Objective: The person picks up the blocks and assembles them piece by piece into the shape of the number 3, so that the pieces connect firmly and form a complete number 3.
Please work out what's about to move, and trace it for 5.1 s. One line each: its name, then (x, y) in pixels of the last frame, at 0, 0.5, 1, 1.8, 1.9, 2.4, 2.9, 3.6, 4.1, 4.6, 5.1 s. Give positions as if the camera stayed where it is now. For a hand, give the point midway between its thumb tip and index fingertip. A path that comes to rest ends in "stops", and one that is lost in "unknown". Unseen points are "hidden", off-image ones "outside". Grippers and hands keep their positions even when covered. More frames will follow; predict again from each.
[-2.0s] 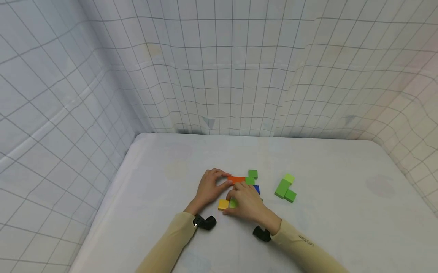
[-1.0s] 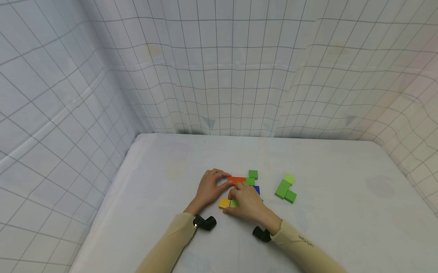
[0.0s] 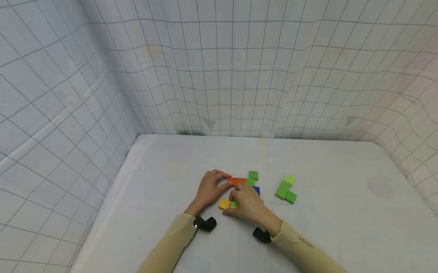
lime green square block: (289, 180) (289, 180) (289, 180) (284, 174) (283, 173) (276, 169) (256, 163) (251, 166) stops
right hand: (220, 209) (244, 188) (283, 173) (280, 172) (278, 172) (272, 170) (252, 166) (247, 166) (247, 167) (247, 166) (271, 175)

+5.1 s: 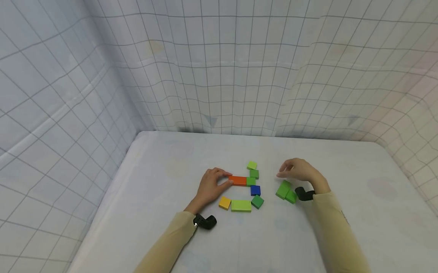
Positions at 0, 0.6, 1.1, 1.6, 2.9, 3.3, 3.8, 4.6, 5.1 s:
green rectangular block: (283, 190) (277, 179) (277, 177) (268, 154) (240, 158) stops
green square block: (292, 196) (292, 196) (292, 196) (292, 196) hidden hidden hidden (291, 197) (285, 186)
right hand: (271, 174) (272, 175) (276, 173) (267, 156) (238, 158) (237, 159) (242, 155) (285, 192) (282, 187)

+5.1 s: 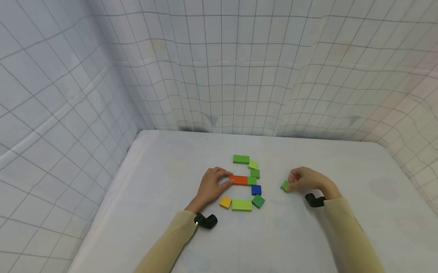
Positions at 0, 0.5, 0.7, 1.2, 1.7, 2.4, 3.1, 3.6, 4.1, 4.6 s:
green square block: (286, 186) (277, 176) (274, 171) (264, 158) (243, 149) (229, 153) (228, 157) stops
right hand: (283, 186) (274, 177) (271, 172) (259, 159) (237, 150) (222, 152) stops

